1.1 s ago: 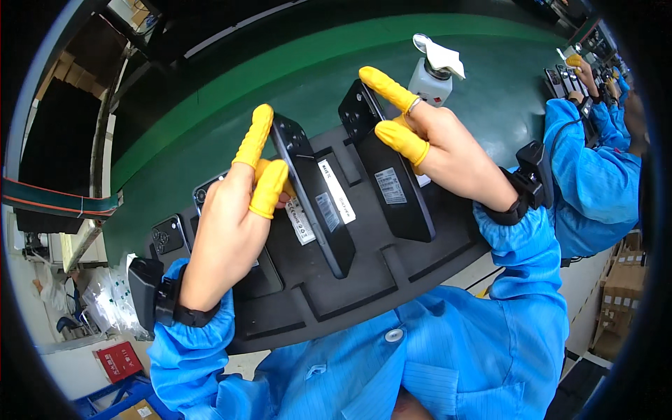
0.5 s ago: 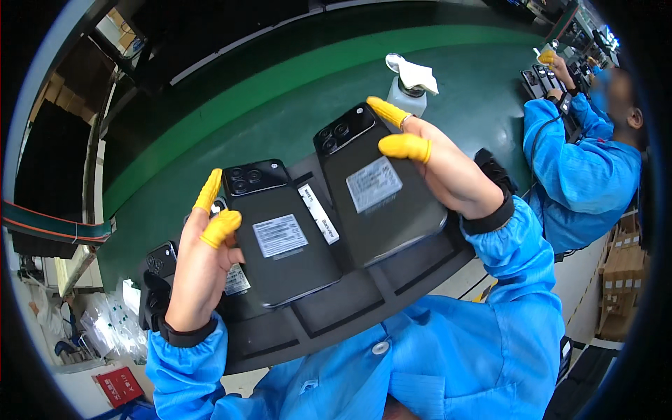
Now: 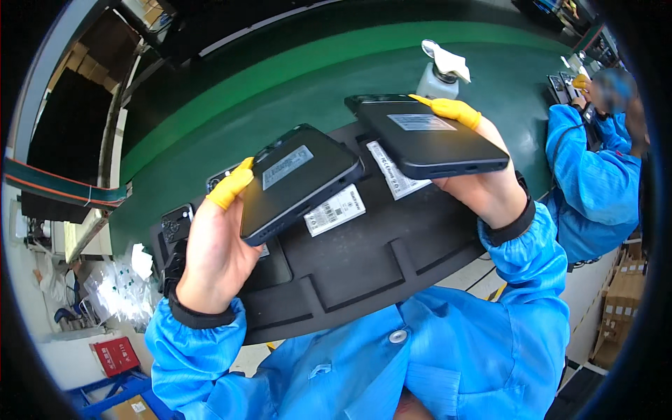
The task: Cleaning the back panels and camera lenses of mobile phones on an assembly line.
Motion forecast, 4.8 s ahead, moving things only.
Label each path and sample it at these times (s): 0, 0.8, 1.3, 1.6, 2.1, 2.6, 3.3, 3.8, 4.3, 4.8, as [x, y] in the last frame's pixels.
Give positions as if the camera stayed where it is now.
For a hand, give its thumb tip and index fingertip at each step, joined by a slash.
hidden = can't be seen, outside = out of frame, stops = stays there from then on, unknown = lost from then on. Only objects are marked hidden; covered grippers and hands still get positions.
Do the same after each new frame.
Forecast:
dark smartphone with white label: [297, 181] [314, 206] [300, 220] stops
dark smartphone with white label: [425, 133] [400, 152] [347, 175] [290, 200] stops
dark smartphone with white label: [177, 233] [177, 233] [177, 233] [167, 265] [140, 322] [155, 325] [163, 281] [190, 267] [160, 249] [154, 274]
dark smartphone with white label: [260, 252] [260, 252] [260, 252] [249, 228] [249, 305] [278, 279] [259, 228] [258, 225] [274, 181] [330, 145]
left hand: [227, 176]/[257, 160] [284, 216]/[265, 154] [183, 273]/[154, 223] [188, 269]/[157, 217] [190, 326]/[129, 292] [193, 323]/[139, 293] [181, 285]/[132, 247] [178, 239]/[159, 205] [137, 243]/[147, 220] [133, 252]/[147, 244]
right hand: [448, 99]/[425, 102] [418, 148]/[404, 83] [336, 184]/[301, 128] [280, 201]/[266, 141] [295, 297]/[233, 260] [308, 278]/[248, 238] [266, 224]/[226, 148] [223, 216]/[211, 155] [253, 151]/[242, 168] [294, 117]/[246, 139]

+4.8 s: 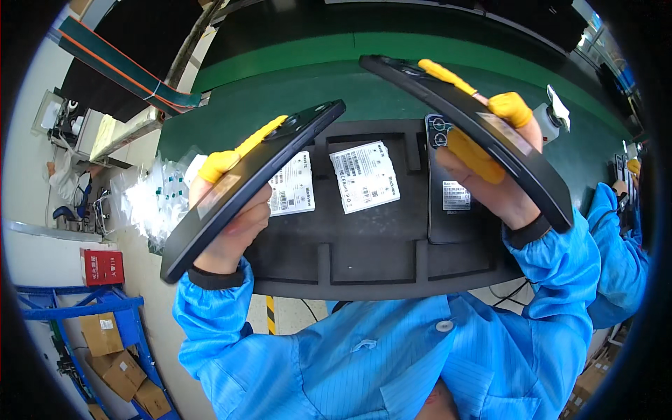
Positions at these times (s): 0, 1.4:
dark smartphone with white label: [250, 184] [270, 195]
dark smartphone with white label: [478, 131] [350, 192]
left hand: [224, 151]/[256, 147] [228, 221]/[222, 200]
right hand: [492, 96]/[444, 90] [549, 205]/[557, 184]

